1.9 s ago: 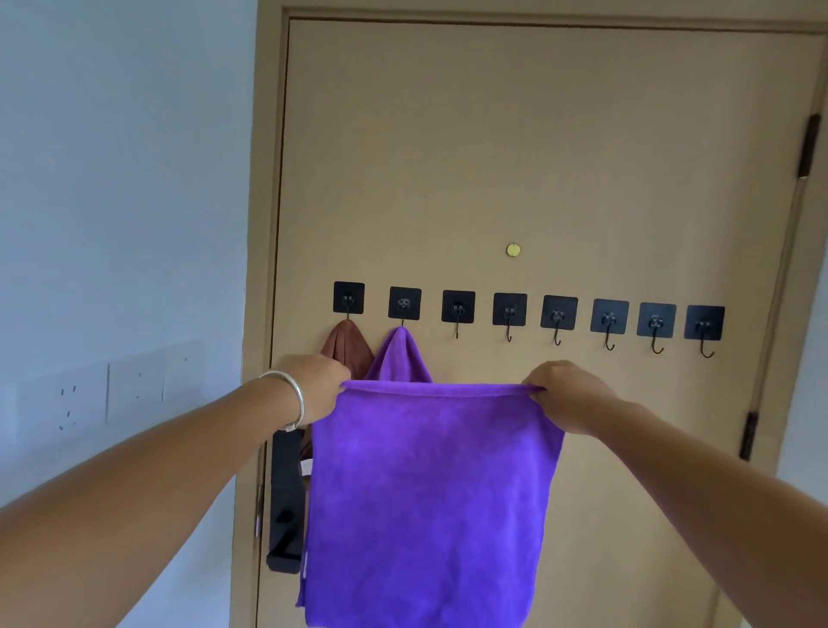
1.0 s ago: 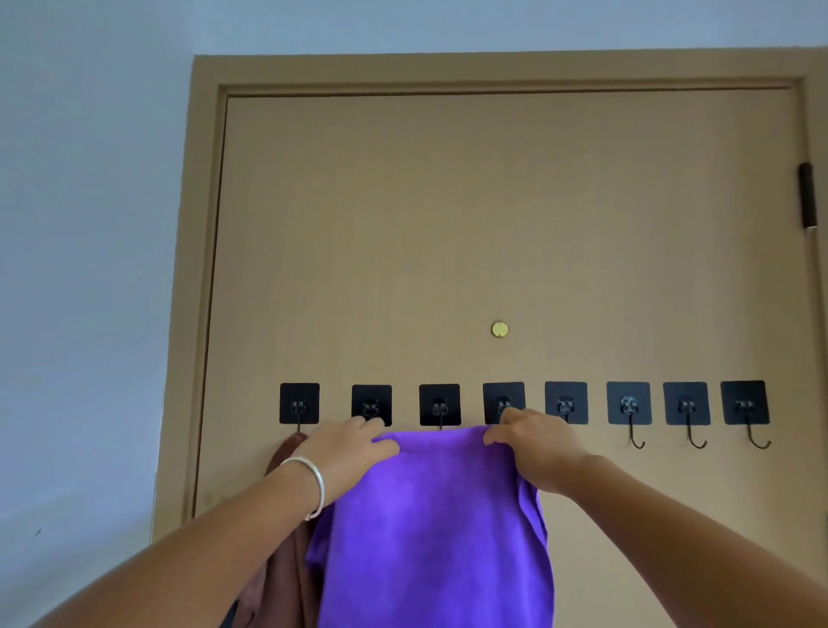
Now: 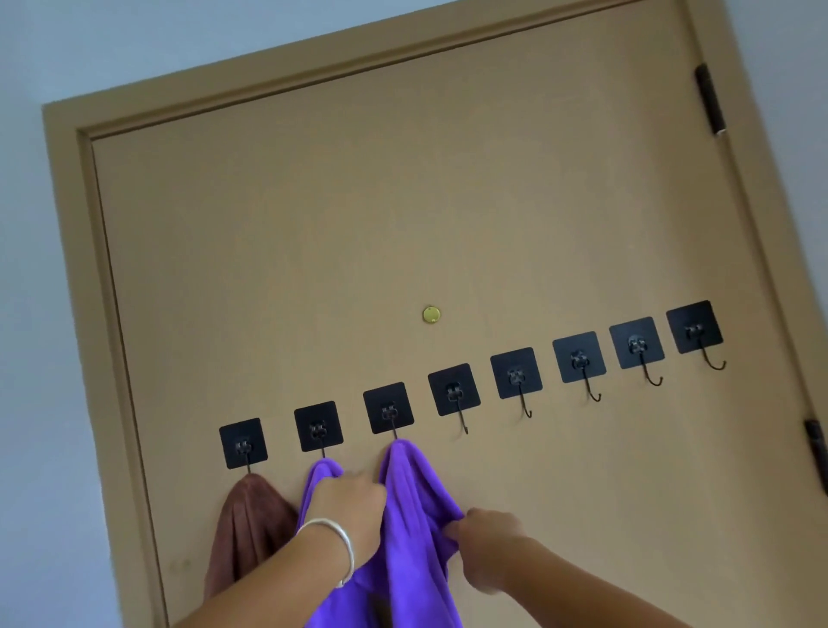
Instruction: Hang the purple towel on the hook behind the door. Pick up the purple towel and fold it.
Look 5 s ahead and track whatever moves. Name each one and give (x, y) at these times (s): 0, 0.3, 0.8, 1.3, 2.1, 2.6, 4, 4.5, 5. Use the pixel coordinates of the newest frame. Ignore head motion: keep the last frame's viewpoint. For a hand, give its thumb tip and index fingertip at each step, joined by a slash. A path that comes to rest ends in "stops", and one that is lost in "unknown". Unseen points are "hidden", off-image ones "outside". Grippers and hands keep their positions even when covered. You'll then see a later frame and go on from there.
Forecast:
purple towel: (417, 537) (438, 573) (438, 573) hidden hidden hidden hidden hidden hidden
left hand: (366, 501)/(375, 498) (472, 479)/(478, 471) (748, 491)/(744, 476) outside unknown
right hand: (479, 557)/(457, 537) (574, 527)/(539, 513) outside unknown

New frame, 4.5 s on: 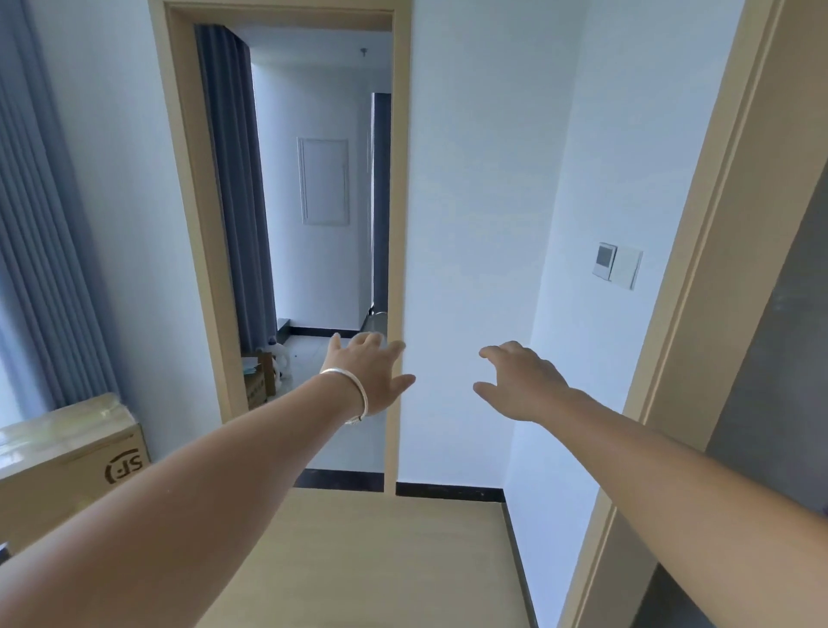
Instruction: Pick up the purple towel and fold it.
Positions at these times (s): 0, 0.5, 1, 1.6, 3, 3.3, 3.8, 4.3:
left hand: (411, 371)/(400, 339) (413, 334)/(405, 315) (412, 309)/(404, 295) (323, 291)/(314, 286) (76, 416)/(35, 425) (57, 493)/(30, 512) (129, 609)/outside outside
right hand: (478, 379)/(482, 346) (455, 335)/(459, 316) (446, 305)/(445, 291) (352, 287)/(348, 277) (103, 390)/(76, 388) (93, 451)/(66, 452) (132, 556)/(110, 566) outside

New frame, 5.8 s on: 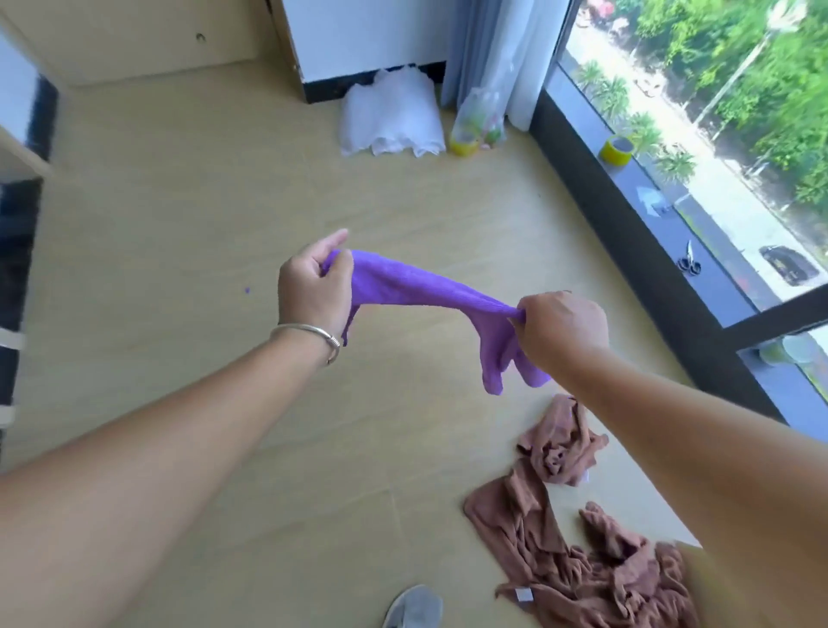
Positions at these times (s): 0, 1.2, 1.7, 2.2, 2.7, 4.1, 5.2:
purple towel: (433, 293) (371, 479) (392, 460) (387, 494) (342, 579) (297, 598) (347, 547)
left hand: (340, 257)/(346, 233) outside/(367, 608) (393, 558)/(398, 516) (339, 600)/(346, 598) outside outside outside/(320, 605)
right hand: (536, 322)/(531, 336) outside/(456, 586) (456, 558)/(446, 522) (459, 594)/(453, 590) (430, 588)/(428, 583) outside (407, 615)/(393, 573)

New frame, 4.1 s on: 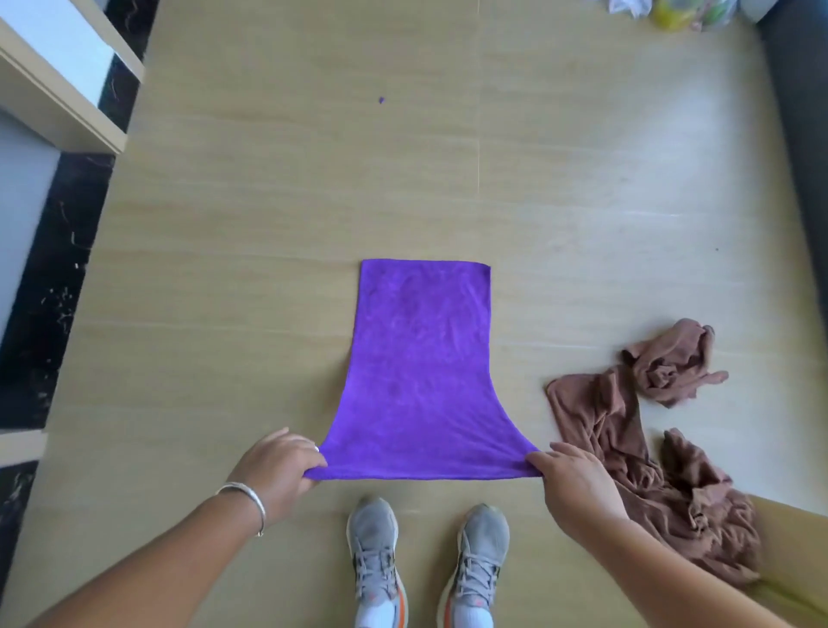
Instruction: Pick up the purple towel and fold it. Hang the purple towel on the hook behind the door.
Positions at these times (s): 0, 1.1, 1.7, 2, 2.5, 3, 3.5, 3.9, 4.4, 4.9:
purple towel: (423, 375) (426, 378) (427, 375) (423, 379) (443, 269) hidden hidden hidden hidden hidden
left hand: (319, 482)/(313, 480) (388, 457)/(391, 416) (363, 443)/(375, 419) (343, 407)/(359, 380) (243, 194)/(269, 208) unknown
right hand: (554, 475)/(525, 456) (472, 453)/(467, 416) (481, 445)/(473, 422) (501, 418)/(489, 402) (648, 236)/(611, 241) unknown

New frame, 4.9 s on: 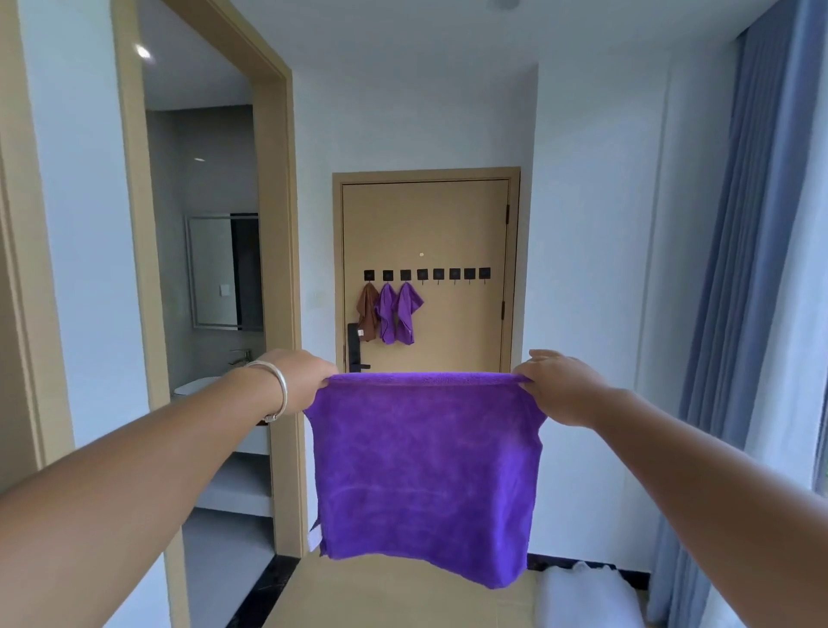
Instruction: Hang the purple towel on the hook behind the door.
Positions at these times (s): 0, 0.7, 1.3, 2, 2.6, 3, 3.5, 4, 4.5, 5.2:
purple towel: (424, 473) (422, 402) (429, 378) (442, 343) (426, 336) (421, 331) (421, 316) (419, 314) stops
left hand: (318, 375)/(318, 393) (354, 328)/(358, 338) (380, 316)/(380, 323) (404, 306)/(402, 312) (393, 300)/(395, 303) (391, 302)/(396, 301) (393, 290)/(396, 293) (400, 289)/(405, 292) (408, 287)/(412, 282) (412, 293)/(414, 293)
right hand: (524, 373)/(521, 389) (485, 326)/(486, 338) (479, 317)/(479, 327) (481, 305)/(480, 311) (456, 297)/(454, 302) (450, 300)/(449, 305) (450, 289)/(444, 292) (439, 286)/(431, 288) (432, 283)/(431, 279) (429, 301)/(426, 295)

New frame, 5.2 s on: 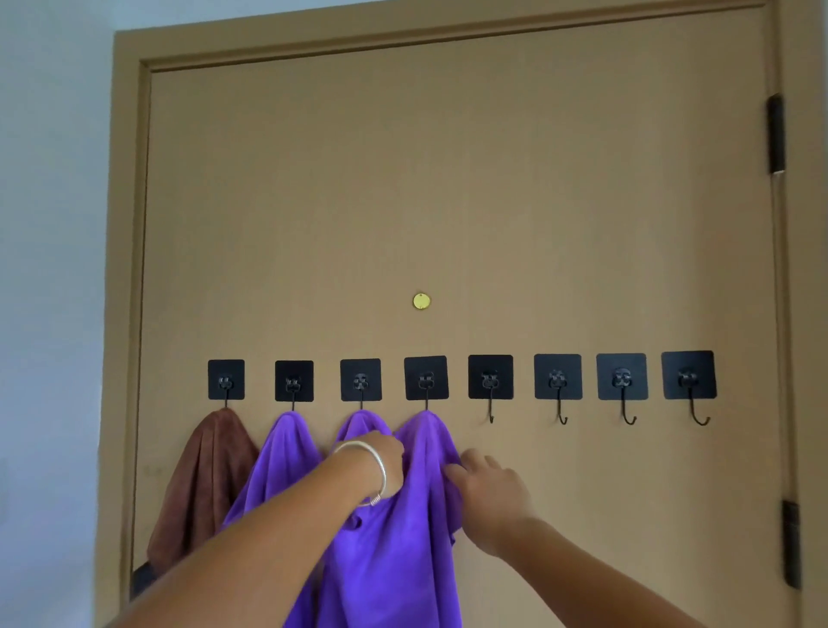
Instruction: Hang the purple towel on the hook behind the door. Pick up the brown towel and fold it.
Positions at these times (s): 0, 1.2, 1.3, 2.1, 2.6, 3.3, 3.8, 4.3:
purple towel: (408, 524) (474, 490) hidden hidden hidden hidden hidden hidden
left hand: (383, 467)/(394, 458) outside outside unknown
right hand: (461, 501)/(446, 465) outside outside unknown

